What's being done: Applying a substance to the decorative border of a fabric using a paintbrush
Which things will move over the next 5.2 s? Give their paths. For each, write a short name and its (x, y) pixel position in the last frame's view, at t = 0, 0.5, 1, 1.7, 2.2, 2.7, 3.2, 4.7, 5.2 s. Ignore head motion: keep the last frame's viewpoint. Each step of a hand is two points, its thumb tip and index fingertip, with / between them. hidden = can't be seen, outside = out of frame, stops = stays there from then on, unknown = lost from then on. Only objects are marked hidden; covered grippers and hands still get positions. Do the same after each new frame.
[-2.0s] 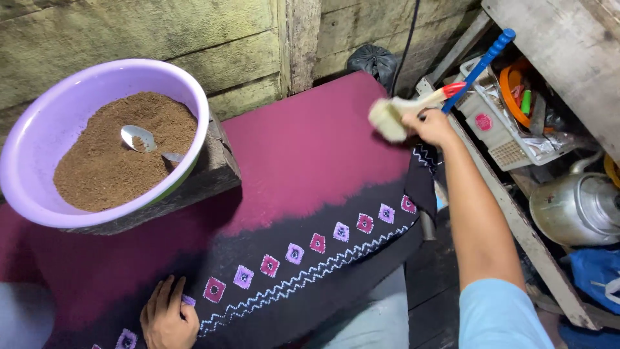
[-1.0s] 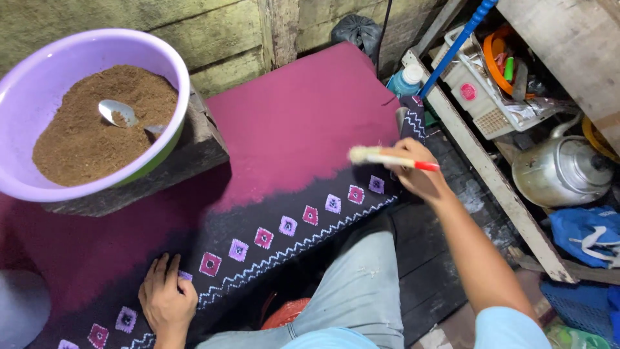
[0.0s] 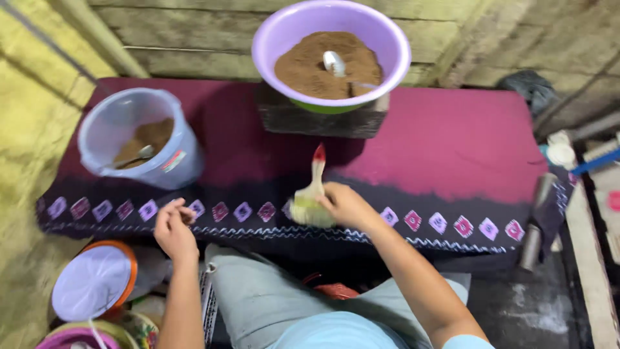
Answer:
paintbrush with red-tipped handle: (314, 194) (260, 186) (248, 186) (248, 186) (257, 178) (267, 184) (198, 159) (143, 128) (131, 111)
translucent blue bucket of brown powder: (140, 139) (140, 139) (165, 146) (366, 172) (389, 166) stops
left hand: (172, 208)/(183, 202) (70, 177)/(81, 171) (88, 159)/(93, 157) (303, 185)/(306, 165) (275, 166)/(257, 151) (281, 171)/(261, 163) (207, 150)/(202, 157) (170, 208)/(160, 190) (171, 209)/(161, 190)
right hand: (315, 198)/(320, 197) (240, 148)/(242, 149) (185, 133)/(188, 124) (412, 188)/(410, 171) (391, 224)/(388, 224) (309, 224)/(304, 223) (290, 213)/(282, 206) (149, 137)/(152, 128) (145, 121)/(130, 116)

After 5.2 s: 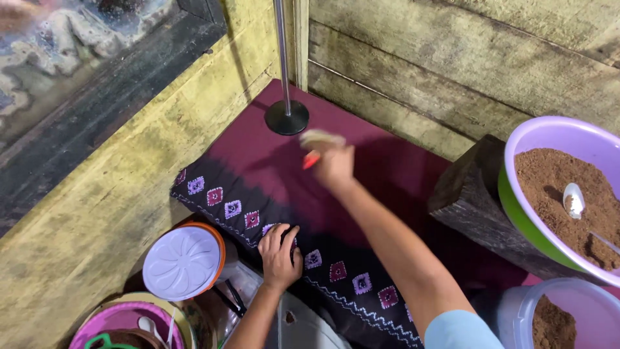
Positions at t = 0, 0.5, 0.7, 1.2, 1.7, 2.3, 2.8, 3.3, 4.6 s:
paintbrush with red-tipped handle: (319, 147) (303, 140) (218, 225) (379, 167) (400, 156) (393, 169) (365, 179) (325, 213) (251, 218)
left hand: (298, 251)/(297, 227) (295, 250)/(296, 227) (295, 252)/(294, 229) (296, 251)/(298, 230) (296, 251)/(299, 231) (294, 252)/(297, 231) (283, 257)/(272, 236) (229, 212)/(221, 200) (201, 200)/(192, 192)
right hand: (313, 152)/(305, 144) (305, 149)/(299, 132) (215, 236)/(218, 225) (369, 159)/(364, 170) (390, 157)/(388, 152) (385, 177)/(385, 168) (362, 183)/(359, 180) (329, 226)/(326, 226) (255, 220)/(254, 217)

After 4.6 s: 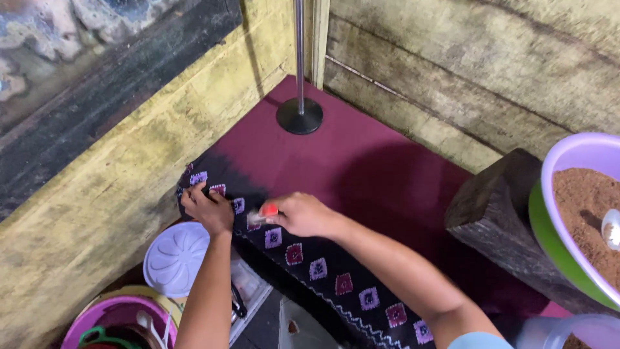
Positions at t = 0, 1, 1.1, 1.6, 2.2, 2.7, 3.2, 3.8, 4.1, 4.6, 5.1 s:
paintbrush with red-tipped handle: (262, 215) (342, 220) (342, 222) (276, 81) (268, 73) (217, 130) (224, 154) (130, 261) (279, 173) (198, 219) (331, 186)
left hand: (211, 193)/(203, 184) (337, 243)/(332, 229) (339, 231)/(332, 226) (272, 89)/(278, 78) (275, 70)/(270, 74) (223, 121)/(209, 128) (227, 150)/(220, 145) (129, 255)/(120, 255) (284, 169)/(277, 166) (198, 215)/(194, 214) (333, 183)/(329, 180)
right hand: (265, 219)/(265, 216) (336, 226)/(346, 217) (357, 217)/(357, 202) (365, 254)/(368, 231) (364, 254)/(365, 232) (367, 253)/(370, 231) stops

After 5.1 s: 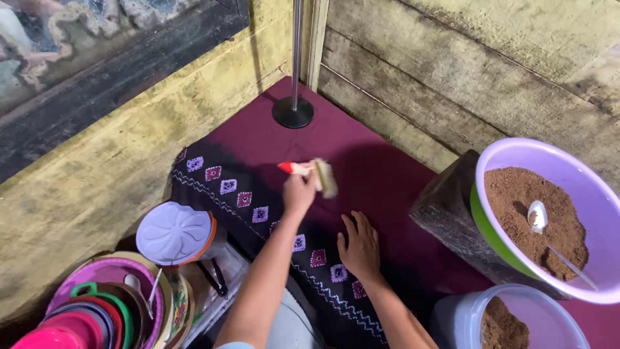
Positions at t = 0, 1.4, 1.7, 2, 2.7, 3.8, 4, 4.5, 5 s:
paintbrush with red-tipped handle: (312, 174) (381, 156) (303, 220) (383, 164) (380, 165) (332, 201) (283, 245) (270, 266) (372, 320)
left hand: (314, 171)/(311, 169) (259, 195)/(262, 186) (257, 197)/(262, 186) stops
right hand: (341, 233)/(343, 216) (384, 161)/(383, 148) (306, 224)/(294, 218) (384, 166)/(382, 160) (379, 163)/(380, 154) (328, 196)/(325, 189) (288, 250)/(283, 246) (279, 264)/(258, 261) (370, 328)/(365, 313)

